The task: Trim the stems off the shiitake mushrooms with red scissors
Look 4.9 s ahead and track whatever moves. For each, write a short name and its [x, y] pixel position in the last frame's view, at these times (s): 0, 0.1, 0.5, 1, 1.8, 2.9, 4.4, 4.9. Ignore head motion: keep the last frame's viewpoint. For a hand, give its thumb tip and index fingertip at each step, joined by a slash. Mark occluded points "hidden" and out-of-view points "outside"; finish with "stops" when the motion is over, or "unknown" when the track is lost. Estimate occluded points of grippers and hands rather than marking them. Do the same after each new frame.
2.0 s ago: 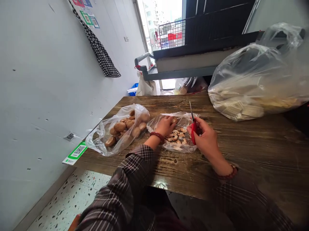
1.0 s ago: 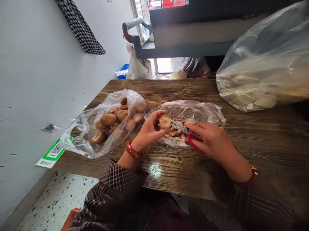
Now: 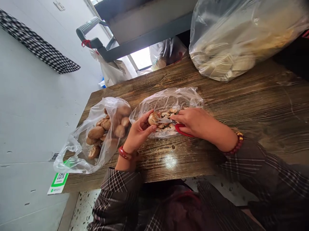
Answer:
shiitake mushroom: [154, 119] [154, 119] [149, 116] [151, 117] [147, 115] [152, 119] stops
left hand: [157, 127]/[154, 110] [158, 127]/[155, 110] [155, 123]/[149, 110] [160, 125]/[150, 111] [152, 119]/[148, 110] [150, 117]/[155, 118] [155, 121]/[148, 111] [159, 122]/[149, 112]
right hand: [177, 127]/[173, 121] [178, 126]/[176, 123] [176, 125]/[172, 121] [175, 127]/[170, 123] [175, 123]/[171, 119] [176, 126]/[175, 123] [172, 129]/[169, 125] [172, 129]/[172, 128]

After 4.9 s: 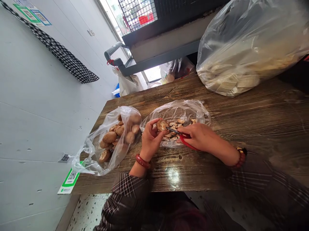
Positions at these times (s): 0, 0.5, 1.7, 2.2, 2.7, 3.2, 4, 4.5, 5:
red-handled scissors: [180, 133] [179, 121] [191, 115] [174, 135] [174, 136] [174, 137] [182, 122] [182, 124] [201, 97]
shiitake mushroom: [162, 126] [169, 129] [166, 135] [151, 132] [155, 132] [156, 133] [141, 134] hidden hidden
left hand: [168, 131]/[160, 121] [175, 135]/[167, 124] [165, 136]/[167, 125] [155, 137]/[151, 123] [158, 138]/[155, 124] [159, 138]/[156, 125] [142, 135]/[140, 126] [115, 133]/[116, 129] [96, 143]/[86, 137]
right hand: [180, 138]/[180, 138] [175, 134]/[174, 115] [186, 123]/[187, 108] [180, 140]/[172, 132] [180, 140]/[171, 133] [180, 141]/[170, 134] [183, 127]/[177, 118] [183, 130]/[177, 120] [194, 112]/[203, 90]

